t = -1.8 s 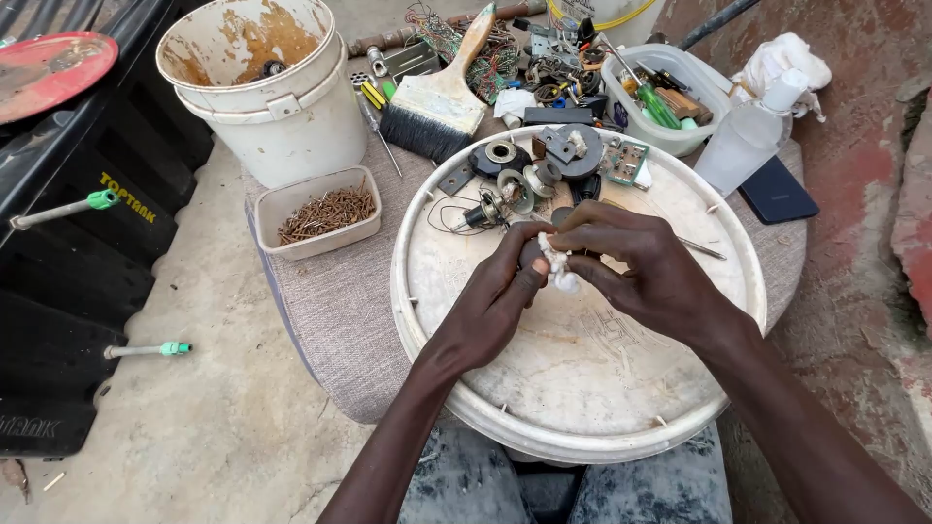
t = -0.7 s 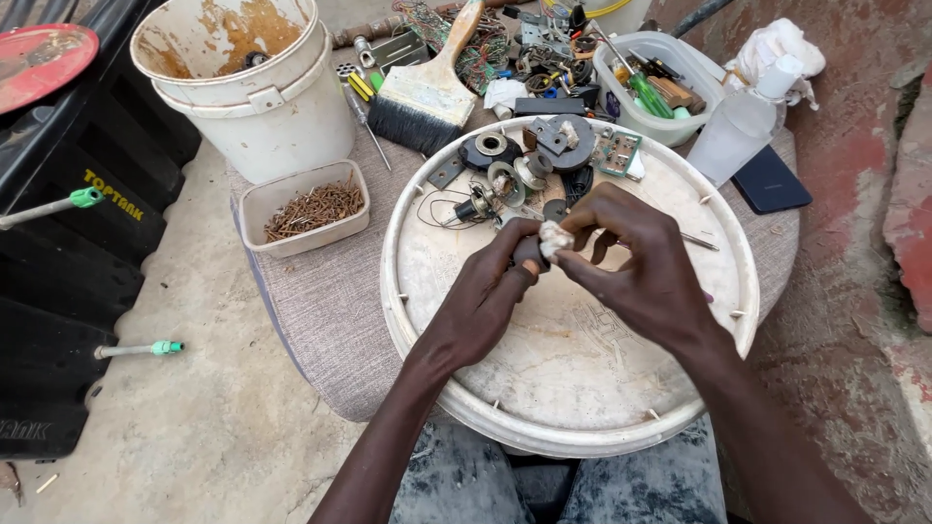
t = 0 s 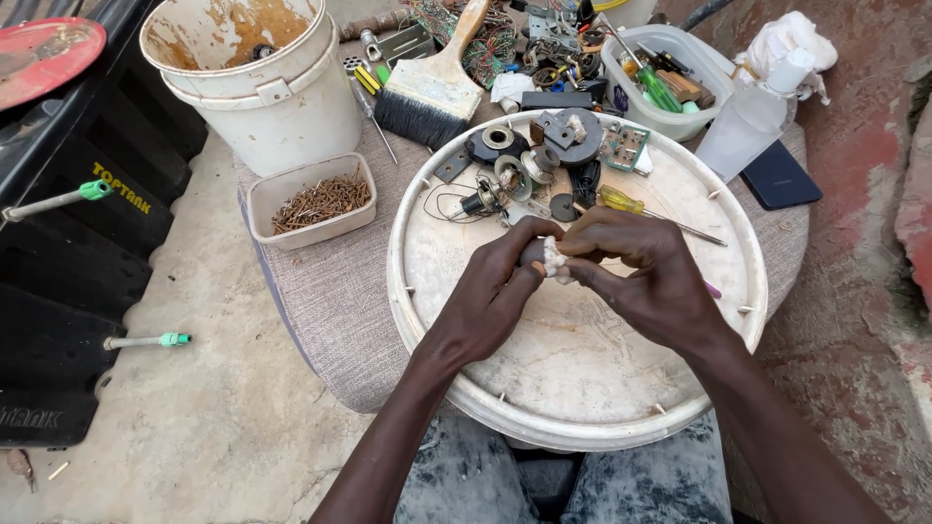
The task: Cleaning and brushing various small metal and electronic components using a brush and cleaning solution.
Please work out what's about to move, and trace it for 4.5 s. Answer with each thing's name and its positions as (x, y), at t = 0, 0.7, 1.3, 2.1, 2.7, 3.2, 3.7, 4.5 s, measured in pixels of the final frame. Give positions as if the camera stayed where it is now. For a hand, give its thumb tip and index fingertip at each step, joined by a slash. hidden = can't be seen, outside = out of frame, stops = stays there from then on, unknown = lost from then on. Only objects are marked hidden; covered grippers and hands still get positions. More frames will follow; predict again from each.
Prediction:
small dark cylindrical roller with metal shaft: (533, 255) (528, 267) (542, 265) (573, 265) (546, 241) (552, 246) (538, 246) (540, 237)
soiled white cotton wad: (555, 259) (543, 274) (564, 272) (600, 264) (603, 235) (562, 214) (567, 237) (576, 227)
left hand: (538, 264)/(569, 235) (528, 282)/(554, 257) (544, 296)/(564, 244) (562, 289)/(583, 242) (558, 263)/(544, 218) (558, 265)/(561, 217) (553, 264)/(545, 226) (556, 264)/(554, 208)
right hand: (562, 257)/(549, 256) (551, 278)/(548, 290) (565, 278)/(564, 282) (601, 266)/(592, 269) (598, 247)/(607, 212) (563, 206)/(557, 217) (557, 236)/(557, 230) (569, 232)/(570, 228)

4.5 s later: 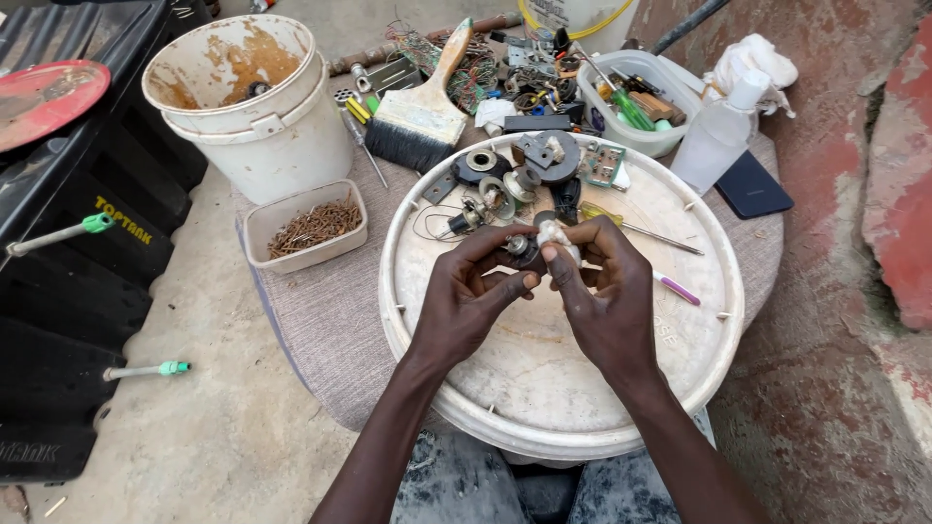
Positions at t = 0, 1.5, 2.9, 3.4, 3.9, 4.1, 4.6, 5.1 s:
small dark cylindrical roller with metal shaft: (523, 250) (555, 291) (547, 289) (511, 255) (518, 259) (523, 266) (531, 272) (510, 260)
soiled white cotton wad: (556, 240) (587, 292) (584, 303) (617, 259) (547, 267) (551, 273) (570, 284) (603, 245)
left hand: (539, 275)/(535, 223) (552, 299)/(577, 263) (556, 304)/(560, 302) (519, 265)/(531, 248) (526, 267)/(536, 263) (530, 271)/(542, 265) (541, 274)/(551, 254) (499, 255)/(524, 270)
right hand: (549, 245)/(551, 241) (585, 298)/(581, 311) (574, 307)/(583, 337) (608, 267)/(596, 256) (555, 279)/(542, 259) (552, 282)/(543, 266) (561, 292)/(550, 298) (600, 254)/(590, 246)

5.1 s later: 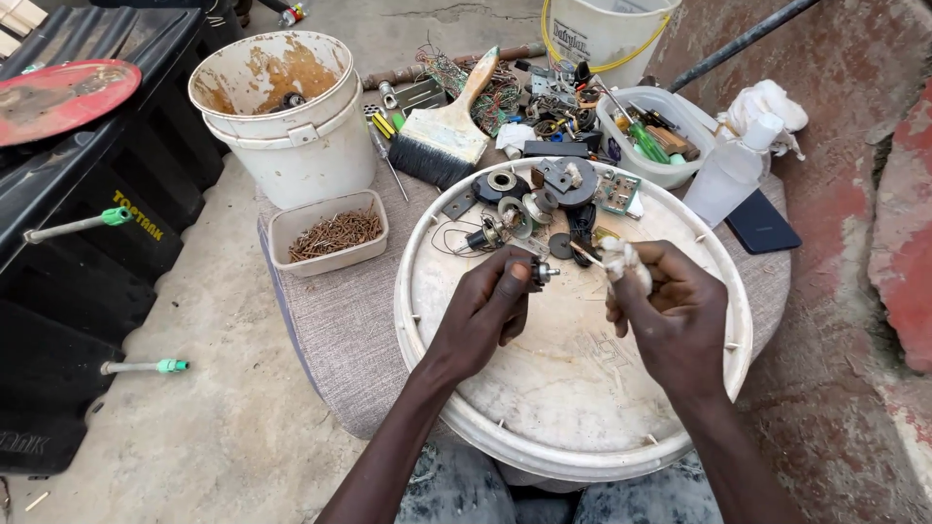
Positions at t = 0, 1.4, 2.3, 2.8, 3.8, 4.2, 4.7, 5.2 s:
small dark cylindrical roller with metal shaft: (530, 272) (538, 268) (556, 285) (560, 282) (519, 262) (518, 261) (516, 260) (510, 256)
soiled white cotton wad: (622, 263) (561, 277) (582, 282) (583, 287) (544, 260) (556, 244) (546, 259) (561, 257)
left hand: (520, 267)/(543, 283) (543, 280)/(550, 254) (559, 298)/(575, 264) (561, 298)/(572, 257) (506, 253)/(532, 268) (498, 252)/(534, 268) (499, 250)/(534, 260) (497, 253)/(518, 239)
right hand: (619, 272)/(609, 264) (568, 291)/(564, 259) (589, 280)/(570, 272) (581, 278)/(570, 295) (550, 279)/(551, 260) (565, 250)/(560, 248) (540, 262)/(541, 262) (576, 268)/(565, 256)

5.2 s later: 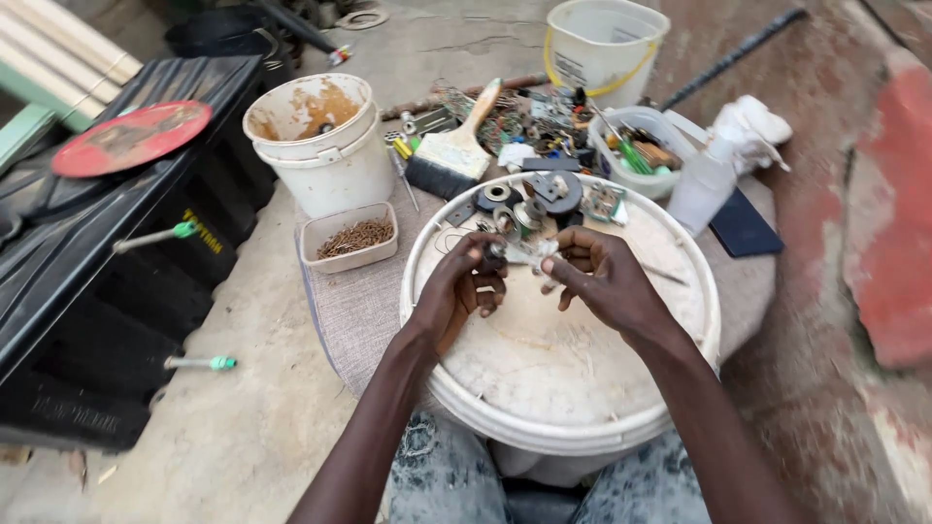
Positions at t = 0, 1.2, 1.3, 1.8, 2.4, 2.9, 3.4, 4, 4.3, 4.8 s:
small dark cylindrical roller with metal shaft: (492, 255) (510, 260) (508, 261) (546, 247) (535, 186) (535, 193) (535, 194) (539, 202) (543, 198) (532, 190)
soiled white cotton wad: (532, 255) (658, 214) hidden hidden hidden hidden hidden hidden hidden hidden
left hand: (479, 252)/(501, 241) (515, 265)/(526, 231) (513, 264)/(527, 236) (560, 238)/(568, 250) (525, 190)/(545, 165) (526, 202)/(543, 162) (527, 203)/(542, 162) (535, 205)/(551, 171) (535, 205)/(550, 168) (519, 183)/(534, 161)
right hand: (543, 263)/(537, 254) (665, 223)/(664, 181) (658, 223)/(650, 195) (634, 251)/(623, 244) (545, 191)/(539, 152) (563, 198)/(552, 170) (583, 213)/(567, 210) (555, 206)/(547, 200) (582, 196)/(581, 197) (577, 191)/(578, 227)

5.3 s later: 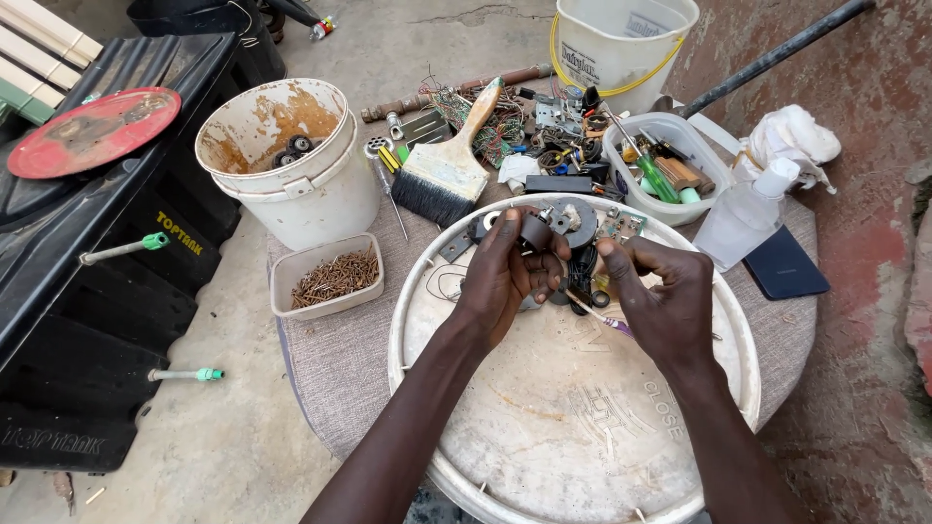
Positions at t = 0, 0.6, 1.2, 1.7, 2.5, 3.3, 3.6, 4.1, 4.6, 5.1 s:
small dark cylindrical roller with metal shaft: (534, 231) (558, 247) (587, 221) (495, 259) (488, 269) (492, 275) (499, 278) (494, 275) (497, 270) (487, 260)
soiled white cotton wad: hidden hidden hidden (642, 309) (642, 309) (666, 303) (630, 264) (489, 280) (510, 259) (507, 280)
left hand: (511, 215)/(549, 214) (568, 241)/(564, 222) (473, 247)/(475, 231) (506, 281)/(481, 226) (506, 279)/(490, 242) (515, 288)/(495, 259) (519, 292)/(493, 267) (518, 288)/(495, 246) (508, 283)/(497, 243) (503, 279)/(482, 242)
right hand: (601, 242)/(594, 273) (572, 265)/(568, 219) (584, 245)/(610, 209) (516, 267)/(499, 233) (500, 267)/(506, 227) (673, 307)/(669, 282) (645, 267)/(640, 248) (519, 272)/(501, 259) (539, 257)/(521, 238) (514, 286)/(508, 258)

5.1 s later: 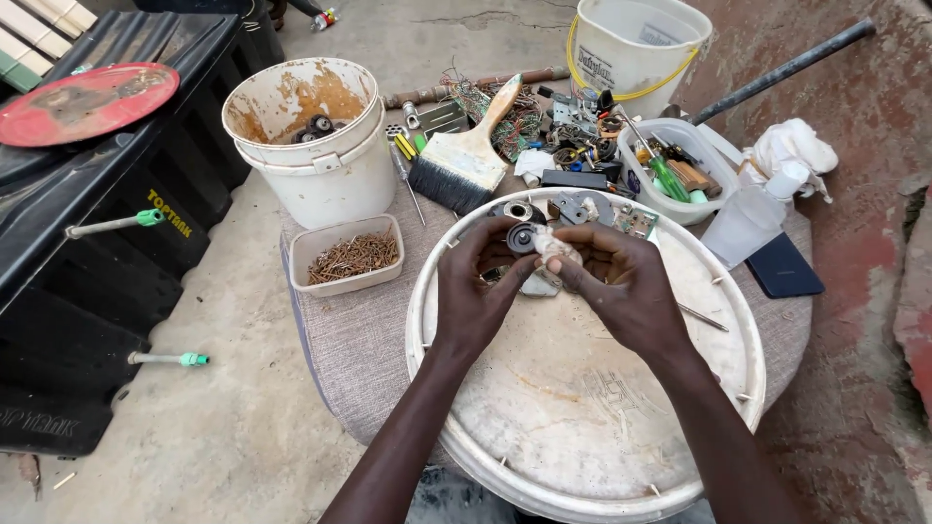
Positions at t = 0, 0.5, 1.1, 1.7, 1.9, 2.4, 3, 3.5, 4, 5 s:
small dark cylindrical roller with metal shaft: (523, 237) (527, 239) (527, 249) (529, 251) (538, 256) (539, 269) (563, 284) (580, 271) (544, 237) (461, 239)
soiled white cotton wad: (553, 250) (581, 249) (565, 294) (583, 238) (559, 240) (560, 263) (586, 284) (686, 249) (694, 294) (695, 283)
left hand: (537, 256)/(519, 219) (548, 261)/(523, 228) (553, 271)/(522, 238) (554, 272)/(522, 234) (555, 271)/(535, 233) (560, 284)/(557, 243) (571, 299)/(583, 271) (585, 288)/(587, 246) (542, 251)/(531, 219) (444, 240)/(455, 218)
right hand: (548, 263)/(543, 236) (579, 253)/(576, 224) (553, 258)/(551, 276) (592, 239)/(578, 226) (558, 252)/(556, 228) (560, 271)/(556, 267) (585, 288)/(591, 302) (682, 252)/(681, 241) (716, 287)/(707, 260) (722, 276)/(716, 258)

